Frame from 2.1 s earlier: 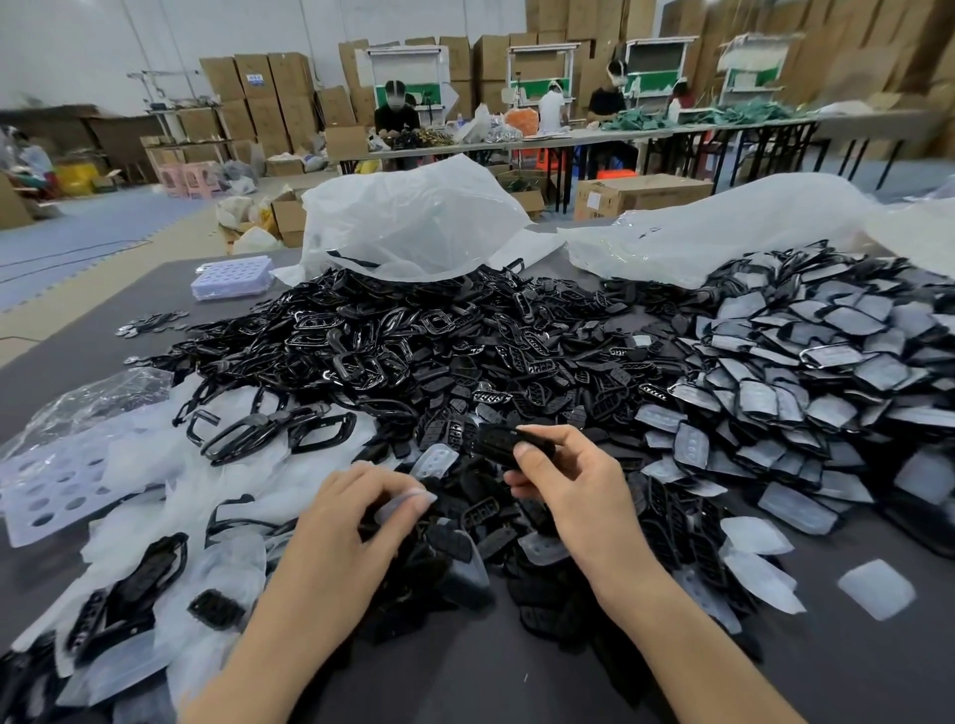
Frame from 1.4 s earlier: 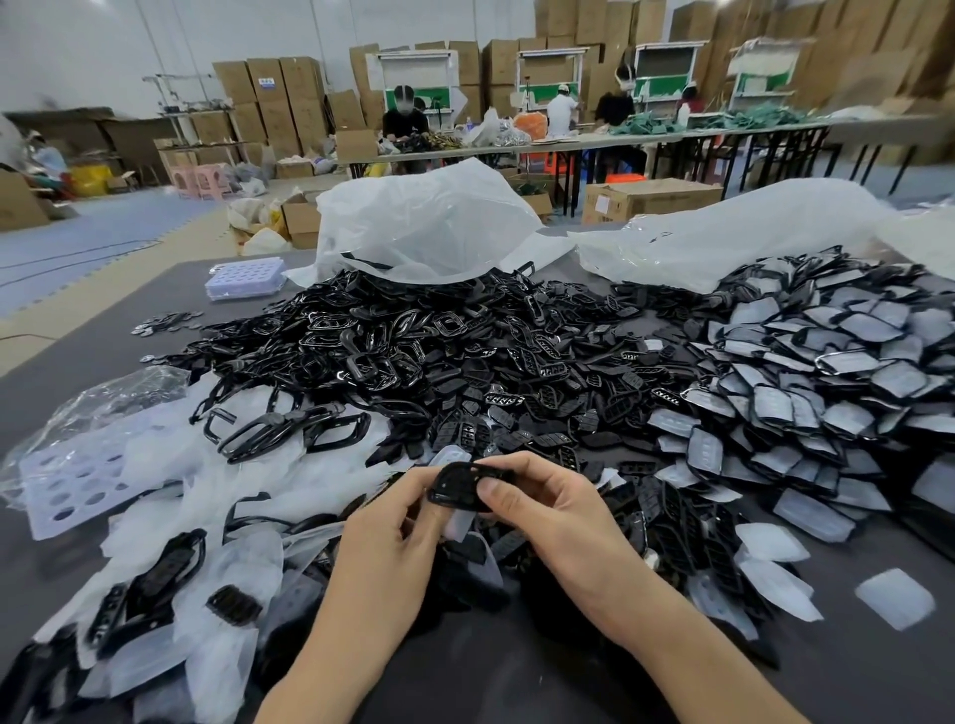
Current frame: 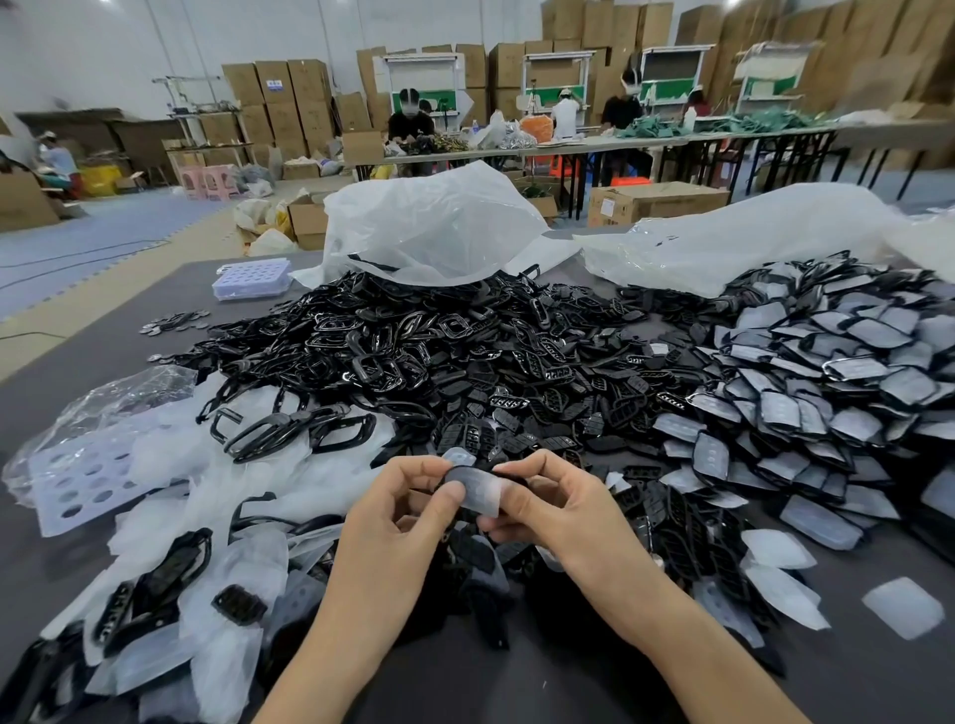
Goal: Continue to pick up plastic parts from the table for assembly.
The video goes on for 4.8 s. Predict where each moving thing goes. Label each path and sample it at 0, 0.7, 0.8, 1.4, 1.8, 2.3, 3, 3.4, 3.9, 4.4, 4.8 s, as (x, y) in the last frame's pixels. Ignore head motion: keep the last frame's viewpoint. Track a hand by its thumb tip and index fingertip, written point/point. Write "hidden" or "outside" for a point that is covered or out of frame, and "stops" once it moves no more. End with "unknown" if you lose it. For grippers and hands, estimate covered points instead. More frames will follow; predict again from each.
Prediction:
black plastic buckle: (483, 482) (490, 485) (489, 483) (505, 492) (518, 501) (532, 507) (523, 498) (479, 499) hidden hidden hidden
translucent plastic cover: (473, 490) (480, 487) (480, 484) (496, 494) (512, 502) (532, 508) (525, 499) (479, 499) hidden hidden hidden
left hand: (455, 488)/(455, 477) (453, 496)/(467, 491) (452, 493)/(458, 498) (476, 503)/(493, 499) (485, 512)/(504, 506) (498, 529)/(525, 501) (469, 495)/(486, 471) (454, 491)/(476, 480) (508, 534)/(528, 520) (457, 506)/(443, 484) (457, 502)/(450, 493)
right hand: (494, 480)/(490, 479) (494, 476)/(484, 459) (498, 474)/(485, 459) (493, 481)/(483, 479) (485, 499)/(494, 498) (513, 480)/(552, 497) (511, 471)/(546, 495) (495, 500)/(475, 481) (790, 340)/(831, 348) (515, 473)/(529, 429) (509, 477)/(512, 461)

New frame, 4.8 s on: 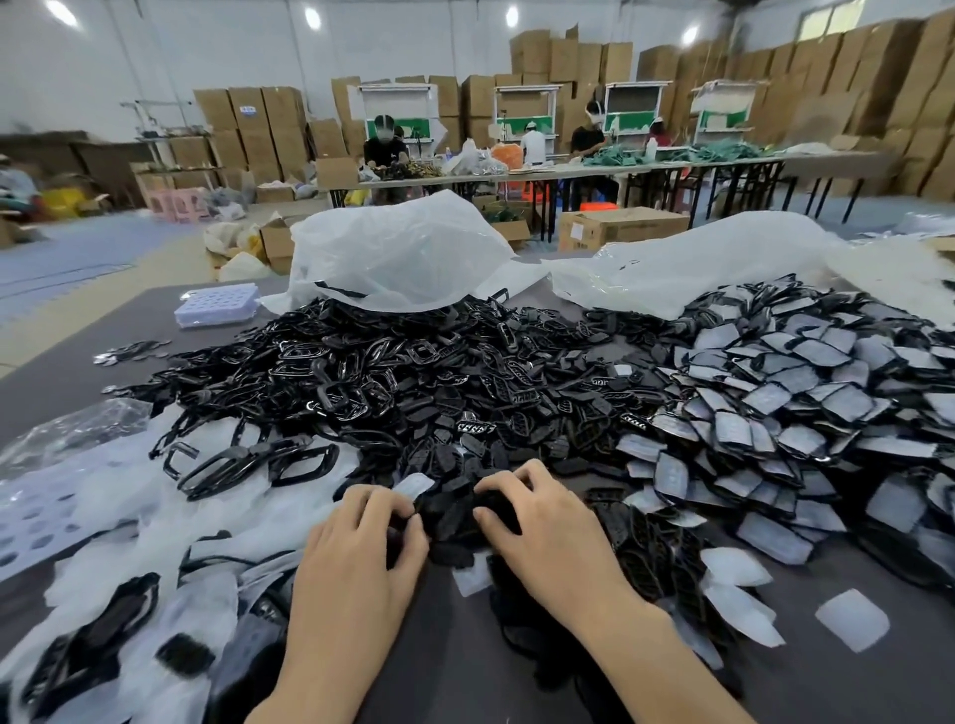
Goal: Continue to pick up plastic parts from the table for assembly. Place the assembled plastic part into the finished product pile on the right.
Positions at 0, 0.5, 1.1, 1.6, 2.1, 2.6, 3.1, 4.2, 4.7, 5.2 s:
black plastic buckle frame: (303, 463) (303, 463) (325, 450) (514, 479) (431, 500) (433, 492) (418, 511) (453, 487) (466, 479) (459, 487)
black plastic insert: (397, 537) (341, 515) (367, 501) (389, 490) (426, 500) (430, 492) (418, 511) (451, 486) (464, 477) (457, 485)
left hand: (418, 534)/(410, 525) (369, 488)/(367, 489) (365, 505)/(387, 493) (383, 489)/(390, 469) (413, 512)/(419, 501) (413, 500)/(410, 492) (416, 506)/(414, 476) (407, 504)/(416, 504) (432, 510)/(423, 497) (422, 510)/(438, 496)
right hand: (472, 506)/(475, 488) (453, 463)/(456, 444) (353, 432)/(342, 436) (494, 474)/(482, 455) (462, 488)/(444, 475) (466, 491)/(452, 472) (450, 503)/(430, 486) (462, 483)/(446, 465) stops

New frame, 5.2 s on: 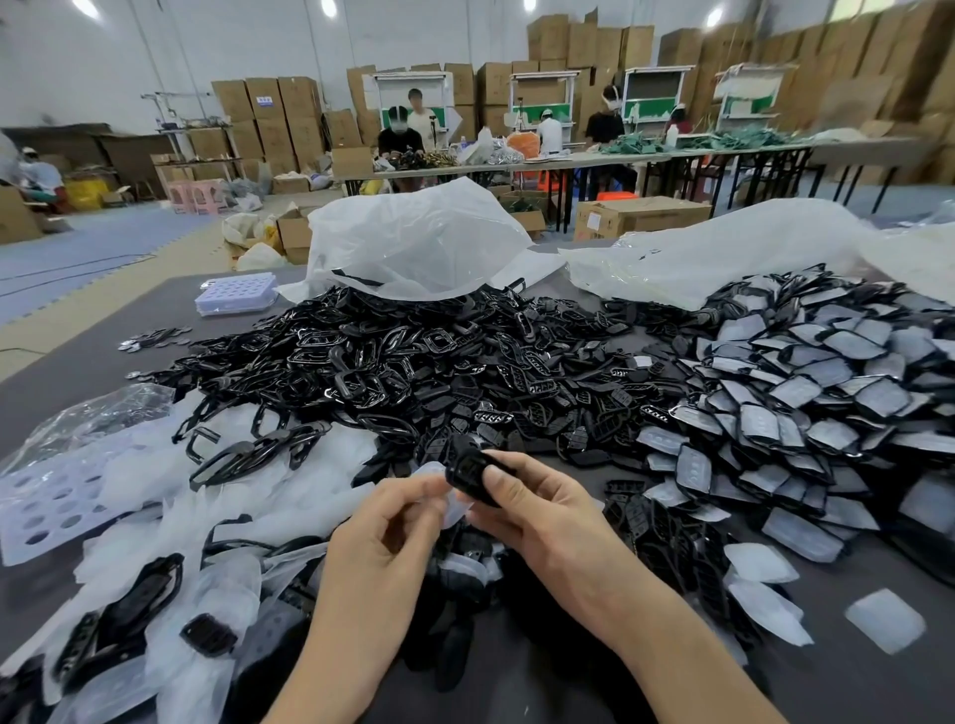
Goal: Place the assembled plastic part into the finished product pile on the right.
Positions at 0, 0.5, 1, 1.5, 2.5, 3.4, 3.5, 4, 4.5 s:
black plastic buckle frame: (479, 475) (481, 472) (469, 486) (452, 497) (461, 489) (491, 530) (493, 522) (510, 499) (508, 506)
translucent plastic cover: (451, 508) (456, 495) (463, 506) (453, 498) (458, 489) (491, 532) (493, 524) (510, 499) (508, 506)
left hand: (440, 498)/(456, 484) (442, 504)/(459, 490) (442, 498)/(444, 495) (437, 492)/(431, 475) (437, 494)/(448, 487) (459, 511)/(489, 482) (461, 517)/(486, 481) (496, 565)/(534, 530) (458, 518)/(480, 483)
right hand: (483, 469)/(465, 453) (486, 469)/(471, 457) (462, 483)/(465, 468) (479, 465)/(444, 466) (477, 474)/(455, 469) (467, 508)/(486, 511) (474, 496)/(500, 505) (493, 475)/(530, 488) (486, 477)/(524, 491)

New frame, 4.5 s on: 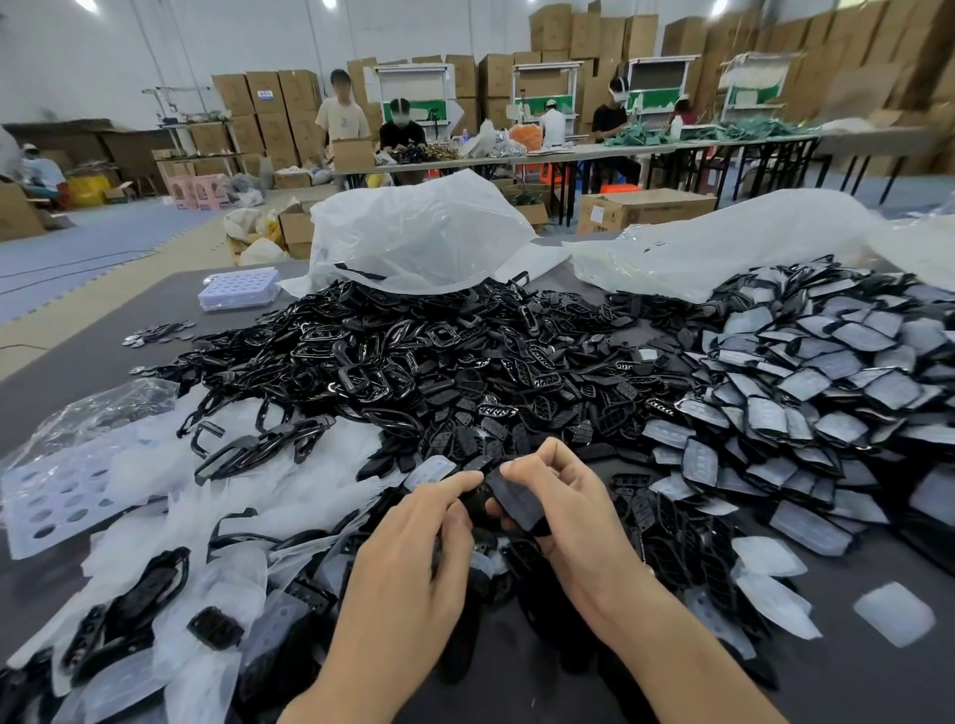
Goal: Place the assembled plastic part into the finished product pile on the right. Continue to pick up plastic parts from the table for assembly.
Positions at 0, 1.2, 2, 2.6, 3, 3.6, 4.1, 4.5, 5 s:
black plastic buckle frame: hidden hidden hidden (372, 431) (505, 433) (527, 463) (516, 463) (498, 460) (481, 457)
black plastic insert: hidden hidden hidden hidden (396, 453) (453, 469) (459, 464) (462, 473) (459, 461)
left hand: (465, 511)/(488, 477) (514, 555)/(512, 512) (425, 483)/(413, 477) (360, 451)/(366, 464) (397, 464)/(399, 432) (439, 487)/(455, 463) (449, 486)/(453, 466) (458, 511)/(470, 451) (459, 484)/(465, 470)
right hand: (494, 471)/(532, 484) (748, 388)/(795, 377) (489, 476)/(502, 457) (384, 430)/(385, 408) (500, 408)/(475, 400) (499, 457)/(511, 446) (518, 454)/(506, 436) (517, 454)/(509, 441) (509, 456)/(502, 448)

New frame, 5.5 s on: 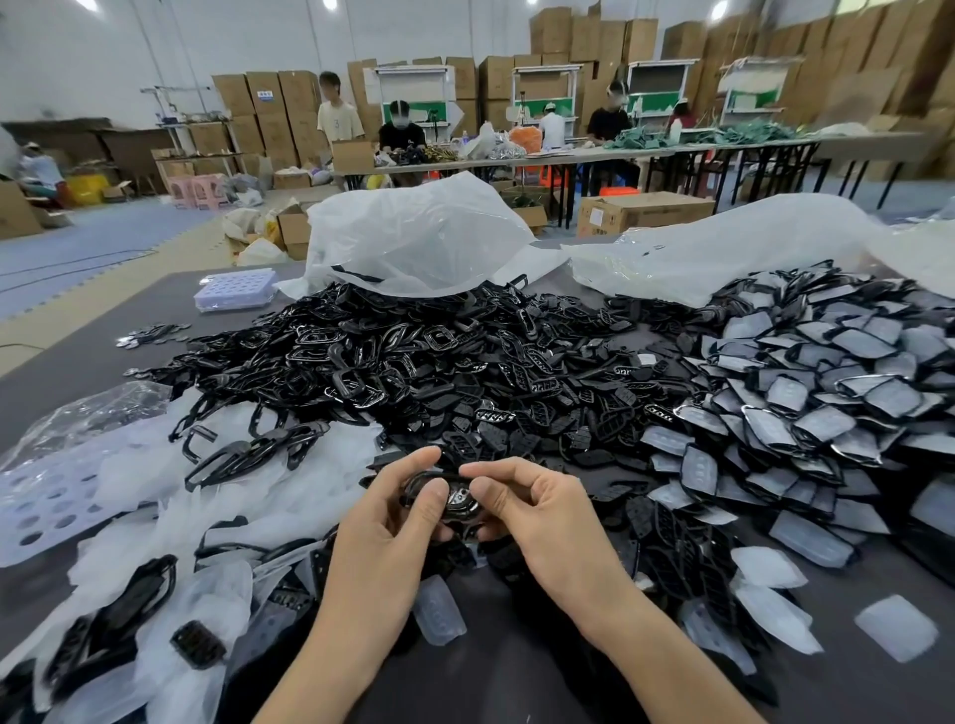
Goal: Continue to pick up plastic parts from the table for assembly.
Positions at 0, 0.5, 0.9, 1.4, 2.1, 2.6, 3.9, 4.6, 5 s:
black plastic buckle frame: (451, 499) (452, 509) (468, 497) (515, 456) (501, 450) (509, 454) (473, 485) (492, 491) (497, 525)
black plastic insert: (445, 497) (451, 509) (465, 497) (511, 454) (497, 448) (505, 452) hidden hidden hidden
translucent plastic cover: (417, 475) (417, 475) (417, 475) (423, 480) (465, 490) (479, 496) (465, 487) (483, 493) (496, 527)
left hand: (441, 485)/(441, 450) (444, 499)/(462, 480) (438, 494)/(461, 478) (408, 508)/(405, 492) (448, 493)/(466, 471) (456, 491)/(482, 479) (444, 491)/(448, 479) (460, 499)/(472, 491) (464, 503)/(490, 474)
right hand: (470, 480)/(454, 473) (474, 489)/(455, 490) (455, 503)/(446, 482) (511, 456)/(510, 444) (501, 458)/(491, 447) (505, 457)/(503, 447) (476, 477)/(461, 463) (471, 482)/(461, 477) (466, 496)/(482, 502)

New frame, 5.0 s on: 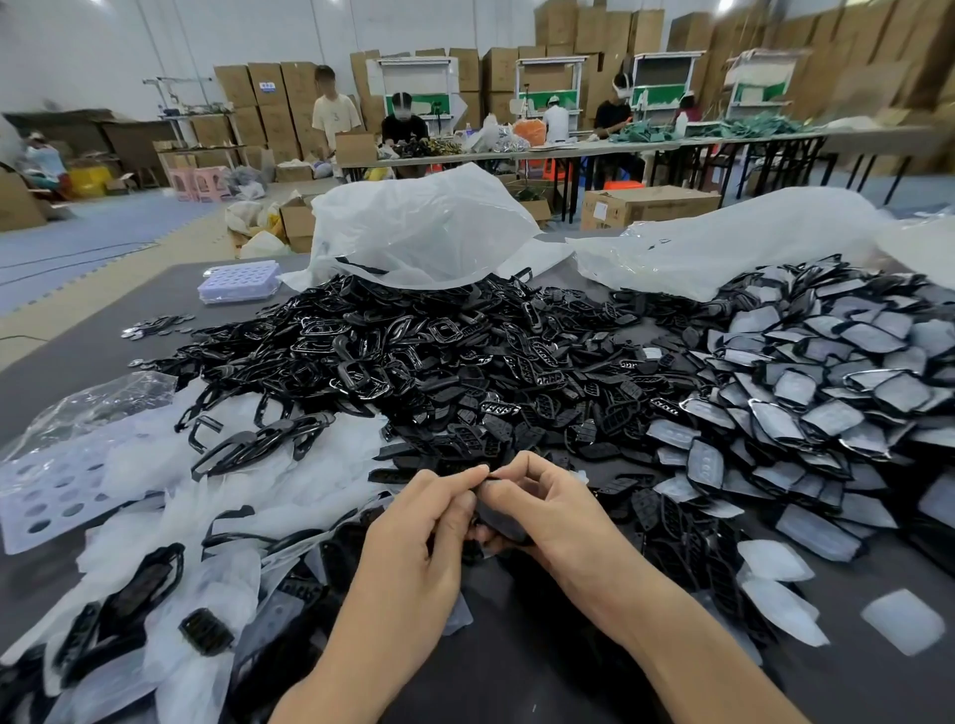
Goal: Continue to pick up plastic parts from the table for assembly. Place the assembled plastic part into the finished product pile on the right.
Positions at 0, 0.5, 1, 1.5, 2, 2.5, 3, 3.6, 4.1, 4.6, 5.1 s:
black plastic buckle frame: (504, 517) (523, 489) (478, 485) (739, 371) hidden hidden hidden hidden hidden hidden hidden
translucent plastic cover: (504, 518) (523, 489) (478, 485) (739, 371) hidden hidden hidden hidden hidden hidden hidden
black plastic buckle frame: hidden hidden hidden hidden hidden hidden (411, 373) (498, 458) (505, 480) (474, 478) (476, 484)
black plastic insert: hidden hidden hidden hidden hidden (416, 491) (374, 474) (441, 465) (491, 491) (467, 477) (463, 483)
left hand: (472, 494)/(498, 466) (515, 564)/(554, 528) (457, 484)/(469, 481) (480, 511)/(499, 484) (452, 513)/(417, 472) (436, 490)/(433, 484) (397, 464)/(394, 463) (440, 477)/(447, 456) (500, 531)/(508, 469) (448, 480)/(462, 467) (454, 484)/(467, 468)
right hand: (473, 487)/(489, 493) (505, 464)/(533, 474) (474, 473)/(462, 467) (726, 380)/(740, 368) (482, 510)/(502, 438) (501, 475)/(500, 468) (400, 367)/(416, 366) (519, 455)/(494, 440) (511, 467)/(495, 458) (490, 475)/(470, 461) (475, 486)/(465, 467)

